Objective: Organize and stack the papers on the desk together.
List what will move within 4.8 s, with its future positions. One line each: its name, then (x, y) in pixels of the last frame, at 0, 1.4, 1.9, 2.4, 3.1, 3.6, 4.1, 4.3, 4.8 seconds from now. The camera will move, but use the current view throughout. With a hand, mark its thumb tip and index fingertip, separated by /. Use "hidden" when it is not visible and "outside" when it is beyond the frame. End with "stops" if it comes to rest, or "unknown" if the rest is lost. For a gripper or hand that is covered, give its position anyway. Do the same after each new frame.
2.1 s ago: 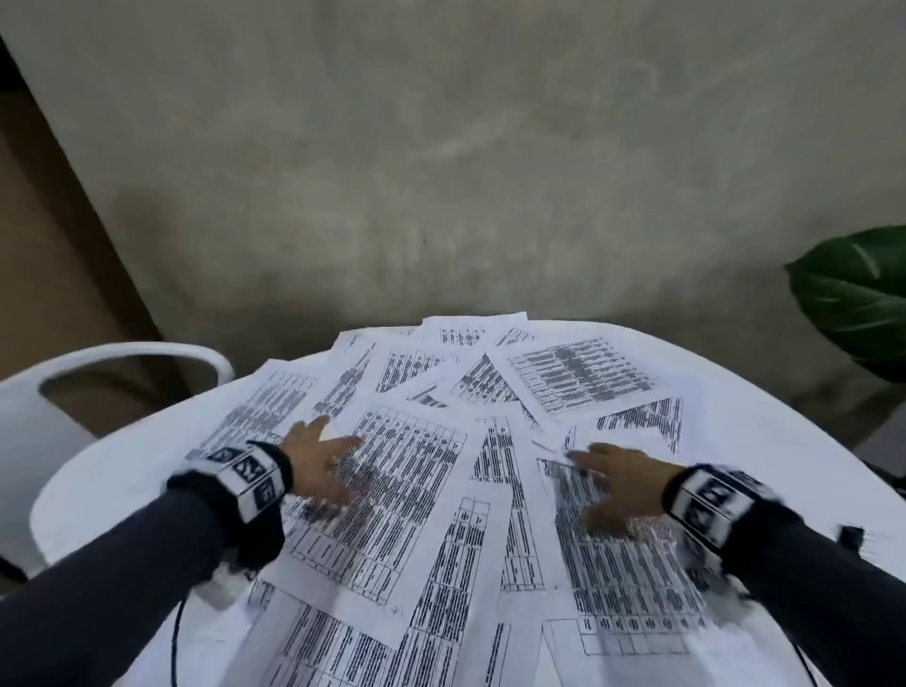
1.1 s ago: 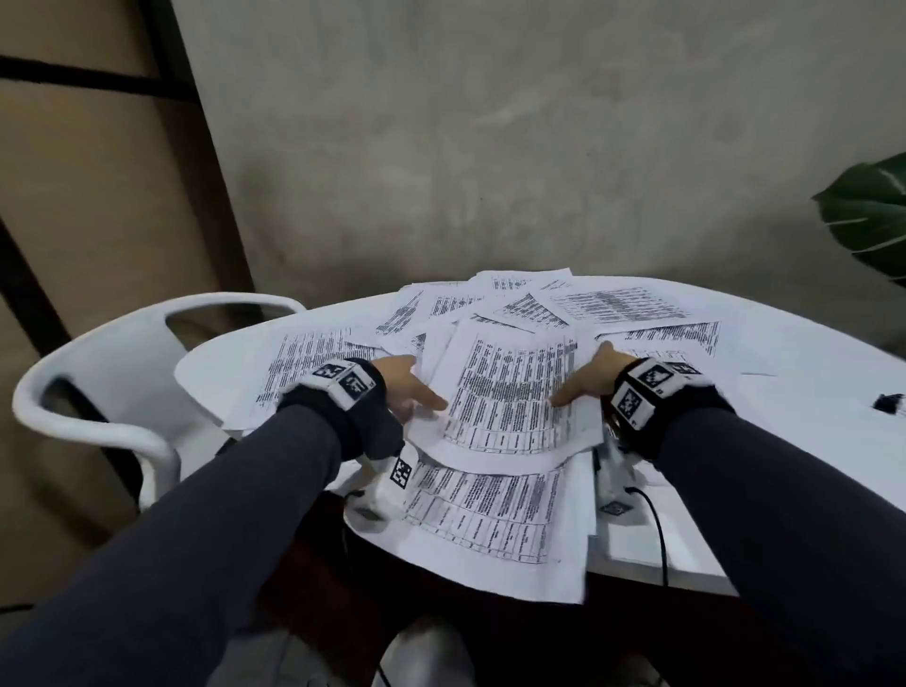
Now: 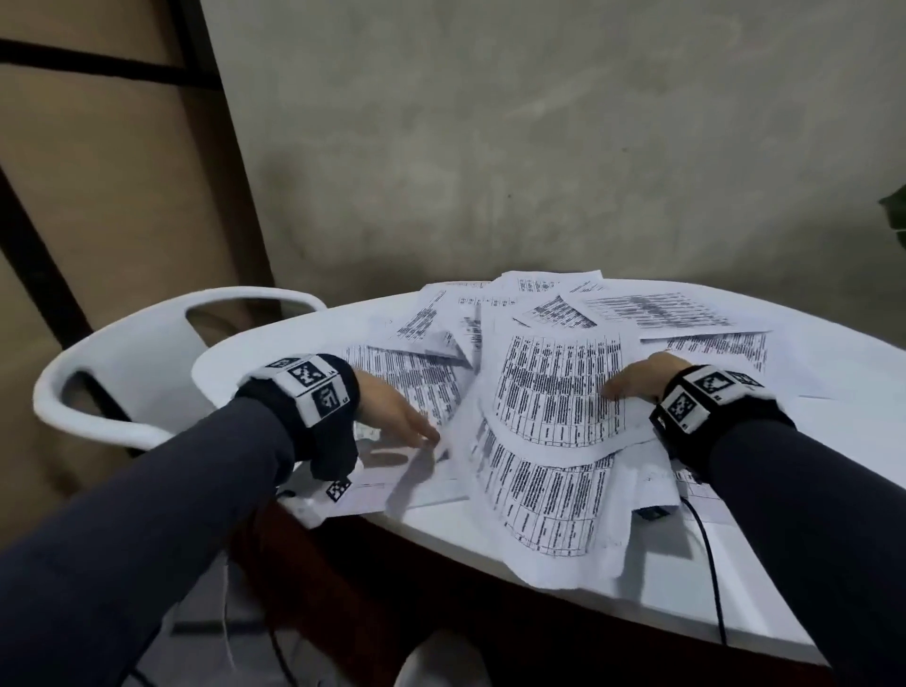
stack of printed papers: (552, 411) (474, 410) (430, 433) (356, 430) (391, 186) (447, 307) (418, 430) (426, 433) (460, 441)
few printed sheets: hidden (715, 420) (715, 420) (715, 420) hidden hidden (646, 439) (654, 440) (637, 440)
right hand: (609, 386)/(612, 387) (524, 375)/(550, 363) (460, 433)/(481, 402) (487, 420)/(504, 409) (465, 223)/(492, 221) (505, 354)/(514, 297) (645, 398)/(678, 402) (684, 422)/(726, 419) (679, 387)/(710, 397)

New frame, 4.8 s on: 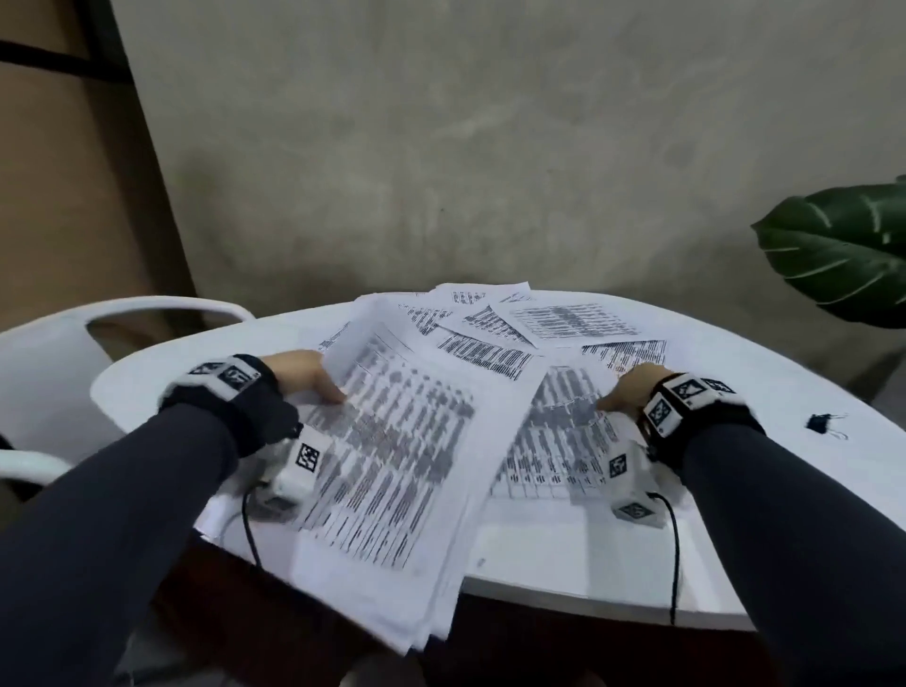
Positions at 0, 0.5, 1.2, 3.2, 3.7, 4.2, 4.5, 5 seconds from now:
stack of printed papers: (389, 450) (435, 426) (364, 428) (373, 393) (378, 394) (381, 389) (355, 389) (375, 385)
few printed sheets: (555, 439) (557, 420) hidden hidden hidden hidden hidden hidden
bunch of printed sheets: (573, 320) (573, 320) (573, 320) (514, 346) (544, 269) (582, 175) (410, 330) hidden
pair of printed sheets: hidden hidden hidden hidden hidden (535, 329) (535, 329) (534, 365)
left hand: (347, 410)/(341, 399) (390, 390)/(381, 390) (299, 389)/(276, 386) (307, 395)/(287, 392) (310, 395)/(293, 398) (322, 408)/(312, 408) (309, 336)/(314, 362) (319, 408)/(303, 400)
right hand: (591, 389)/(619, 397) (567, 380)/(573, 398) (663, 451)/(681, 436) (550, 378)/(583, 373) unknown

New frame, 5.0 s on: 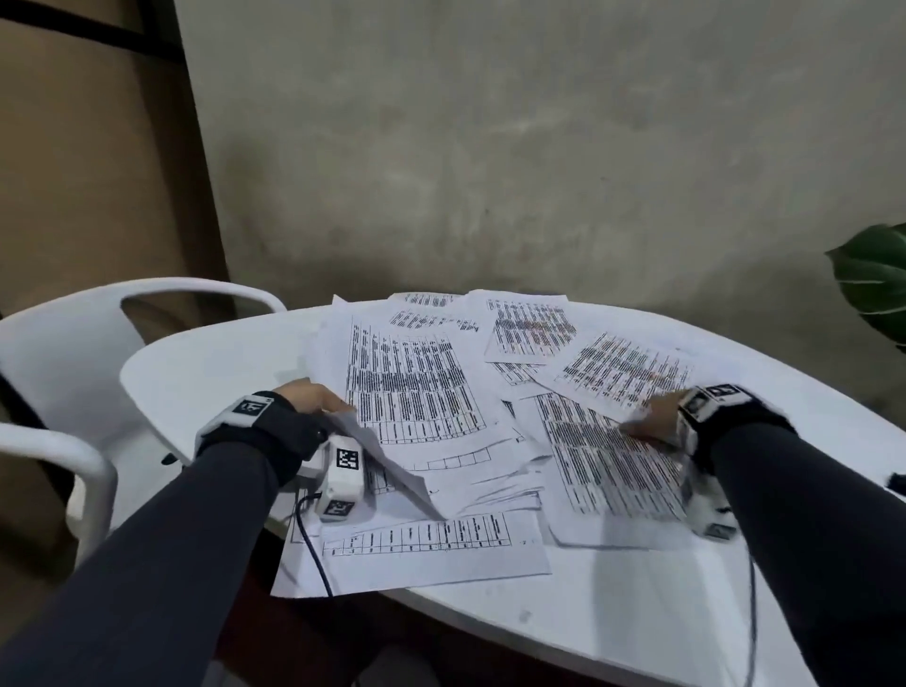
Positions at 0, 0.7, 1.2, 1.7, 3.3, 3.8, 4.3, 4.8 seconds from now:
stack of printed papers: (408, 394) (409, 396) (388, 394) (406, 406) (335, 423) (326, 416) (323, 415) (374, 411)
pair of printed sheets: (613, 407) (595, 439) (645, 413) (669, 176) hidden hidden hidden hidden
bunch of printed sheets: hidden hidden hidden hidden (413, 349) (413, 349) (411, 343) (529, 240)
left hand: (349, 413)/(333, 403) (348, 415)/(331, 403) (313, 416)/(317, 413) (339, 441)/(332, 432) (250, 440)/(241, 426) (236, 424)/(225, 417) (242, 442)/(244, 438) (312, 443)/(299, 433)

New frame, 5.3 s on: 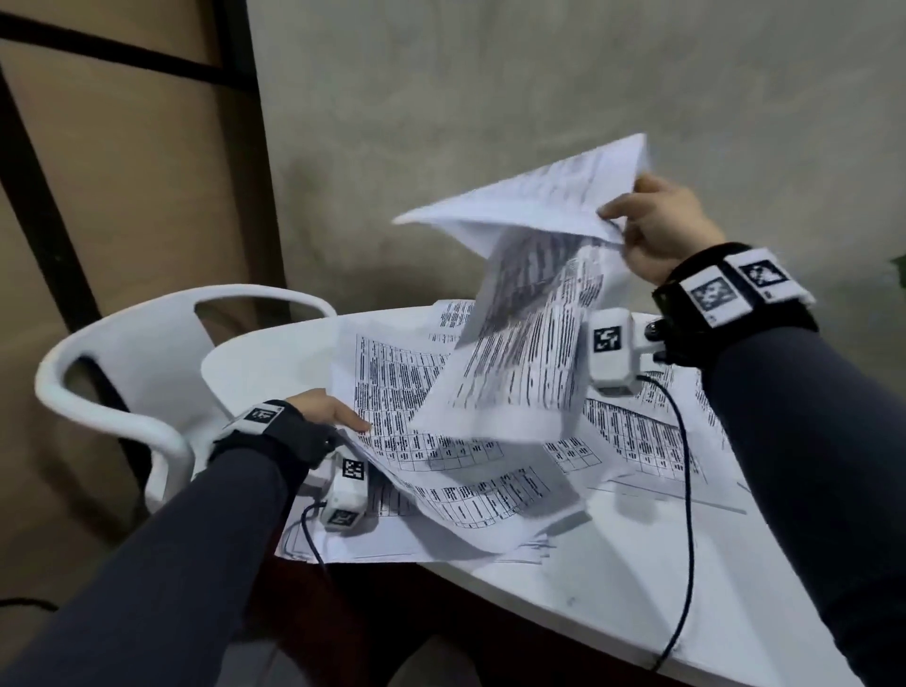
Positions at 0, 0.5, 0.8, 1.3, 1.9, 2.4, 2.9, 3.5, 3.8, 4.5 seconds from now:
stack of printed papers: (411, 418) (373, 408) (435, 418) (432, 423) (425, 409) (417, 419) (411, 413) (416, 431) (396, 435) (405, 440)
bunch of printed sheets: (531, 269) (475, 336) (473, 409) (449, 421) (439, 384) (462, 345) (479, 404) hidden hidden hidden
printed paper sheet: hidden hidden hidden hidden hidden hidden hidden (544, 416) (520, 417) (565, 242)
left hand: (378, 433)/(364, 424) (355, 414)/(358, 418) (338, 354)/(361, 367) (372, 388)/(364, 403) (370, 443)/(375, 424) (365, 441)/(380, 417) (361, 412)/(359, 408) (350, 426)/(352, 426) (314, 439)/(329, 419) (323, 441)/(332, 419)
right hand: (597, 219)/(602, 189) (543, 331)/(535, 317) (549, 410)/(524, 342) (517, 399)/(529, 392) (495, 370)/(509, 374) (526, 333)/(528, 335) (542, 373)/(554, 378) (542, 386)/(568, 384) (519, 414)/(549, 403) (567, 277)/(580, 276)

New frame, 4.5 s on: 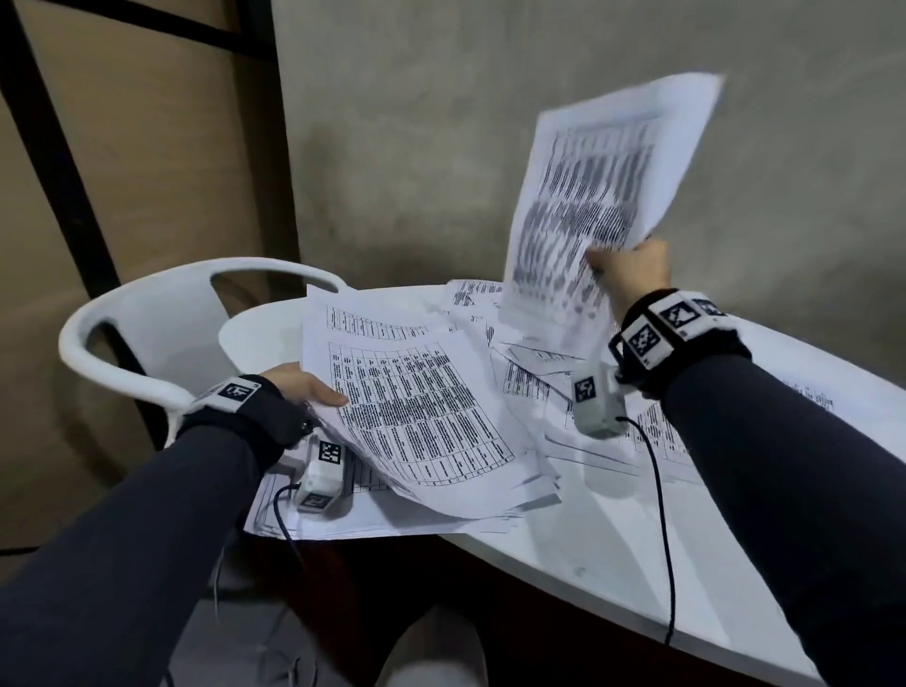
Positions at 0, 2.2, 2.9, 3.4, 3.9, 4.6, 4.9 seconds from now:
stack of printed papers: (418, 414) (421, 363) (403, 358) (399, 364) (437, 361) stops
few printed sheets: hidden (571, 318) (526, 337) (487, 353) hidden hidden hidden
left hand: (338, 411)/(347, 390) (355, 371)/(354, 379) (358, 372)/(347, 362) (358, 379)/(356, 376) (382, 355)/(374, 365) (381, 382)/(382, 373) (378, 385)/(374, 376)
right hand: (588, 255)/(601, 255) (629, 339)/(633, 335) unknown

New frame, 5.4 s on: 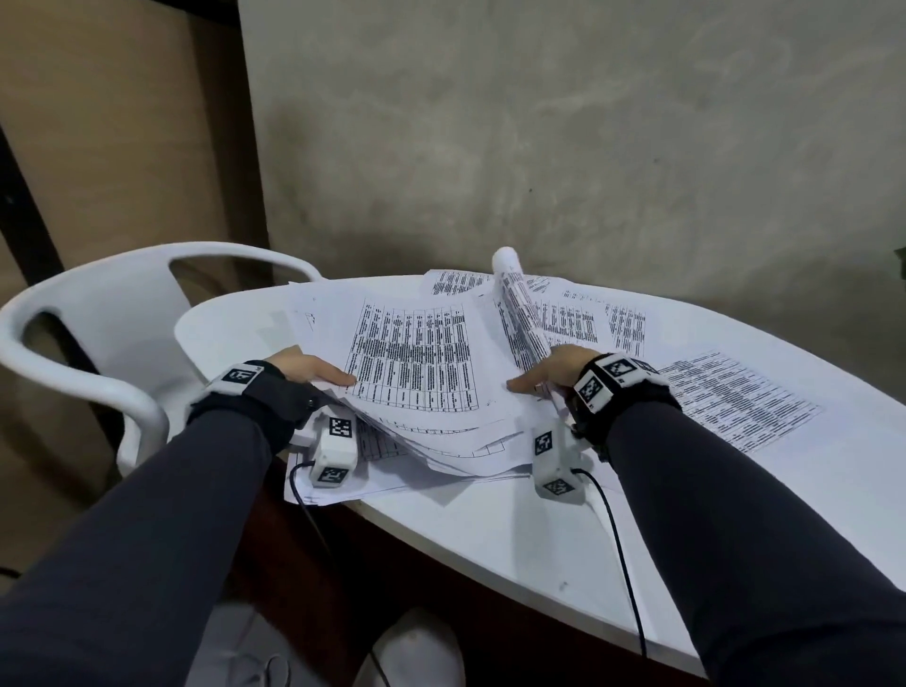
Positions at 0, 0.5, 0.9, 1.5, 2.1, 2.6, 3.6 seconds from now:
stack of printed papers: (415, 363) (407, 359) (400, 363) (486, 196) (495, 271) (500, 281) (377, 386)
printed paper sheet: (524, 323) (586, 162) (400, 360) hidden hidden hidden hidden
left hand: (360, 387)/(349, 371) (346, 393)/(348, 375) (348, 307)/(347, 321) (418, 245)/(388, 201) (423, 197)/(380, 193) (448, 201)/(420, 186) (327, 358)/(302, 345)
right hand: (508, 388)/(539, 396) (543, 241)/(572, 243) (443, 372)/(473, 346) (560, 233)/(567, 247) (591, 249)/(607, 269) (588, 232)/(592, 231) (537, 383)/(582, 344)

